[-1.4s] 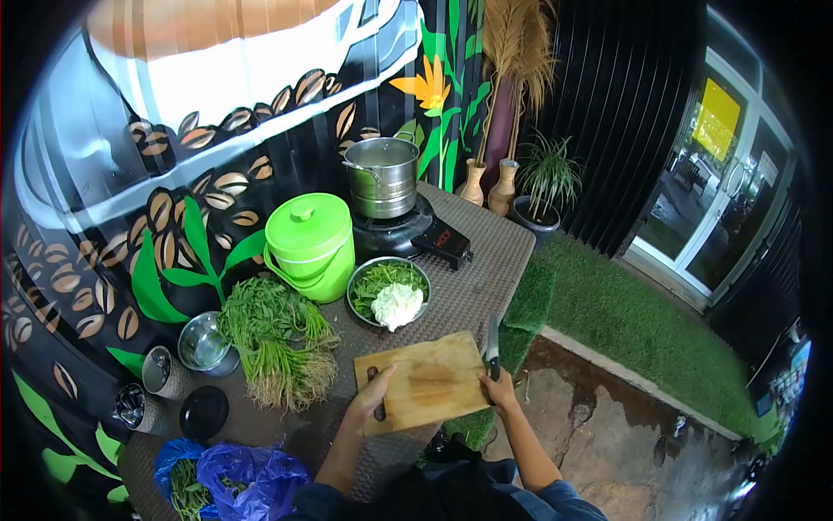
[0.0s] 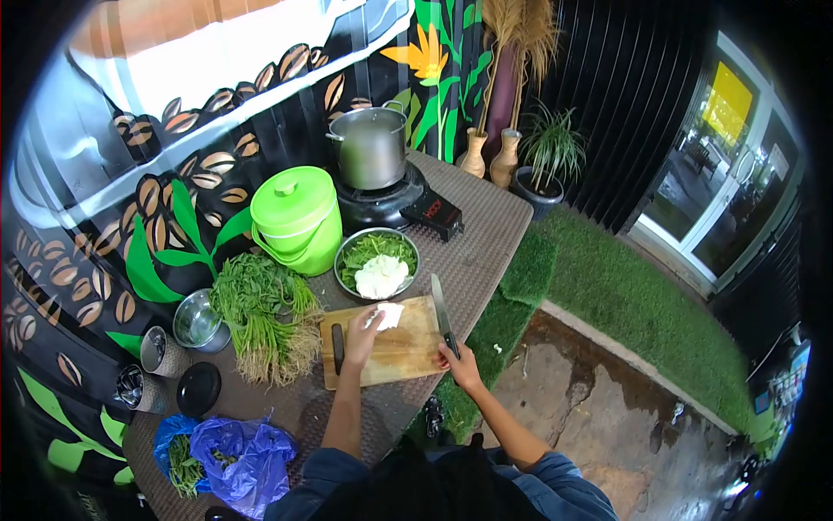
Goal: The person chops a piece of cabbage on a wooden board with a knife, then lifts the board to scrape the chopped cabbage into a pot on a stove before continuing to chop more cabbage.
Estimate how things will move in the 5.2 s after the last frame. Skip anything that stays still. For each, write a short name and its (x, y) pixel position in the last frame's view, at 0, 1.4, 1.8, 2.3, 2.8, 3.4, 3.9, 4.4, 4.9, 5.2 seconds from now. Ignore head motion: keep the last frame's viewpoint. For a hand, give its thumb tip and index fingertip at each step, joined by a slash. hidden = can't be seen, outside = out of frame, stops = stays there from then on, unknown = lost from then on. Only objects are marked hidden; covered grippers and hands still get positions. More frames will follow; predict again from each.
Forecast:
black-handled kitchen knife: (442, 317) (411, 347) (409, 353) (406, 345) (406, 343) (411, 353) (407, 357) (443, 343) (421, 345) (417, 335)
small piece of white cabbage: (389, 315) (401, 340) (401, 339) (399, 335) (401, 336) (406, 334) (406, 334) (408, 334) (401, 342) (403, 341)
left hand: (382, 310)/(383, 304) (399, 346)/(392, 336) (399, 345)/(393, 334) (396, 342)/(391, 331) (395, 343)/(391, 333) (379, 289)/(369, 278) (374, 287)/(371, 276) (416, 330)/(406, 326) (405, 344)/(403, 335) (404, 342)/(401, 336)
right hand: (442, 341)/(441, 349) (423, 372)/(434, 372) (419, 380)/(430, 377) (417, 369)/(427, 362) (419, 369)/(427, 363) (423, 381)/(434, 376) (424, 374)/(432, 376) (449, 362)/(450, 377) (428, 369)/(438, 367) (424, 358)/(436, 352)

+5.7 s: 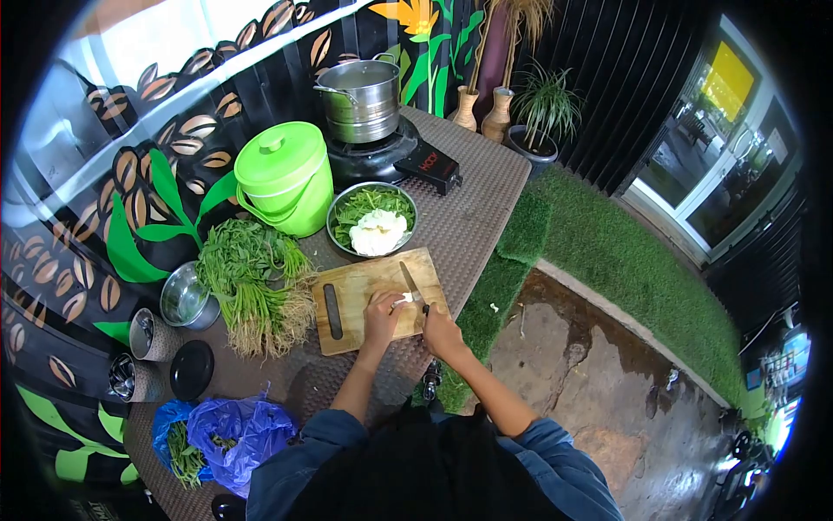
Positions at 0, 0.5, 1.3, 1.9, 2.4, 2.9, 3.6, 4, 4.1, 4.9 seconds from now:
right hand: (424, 316)/(434, 312) (423, 323)/(432, 319) (414, 323)/(425, 319) (415, 315)/(426, 312) (416, 309)/(427, 305) (412, 314)/(424, 310) (409, 307)/(421, 306) (409, 309)/(421, 306) (412, 308)/(423, 305) (410, 318)/(418, 316)

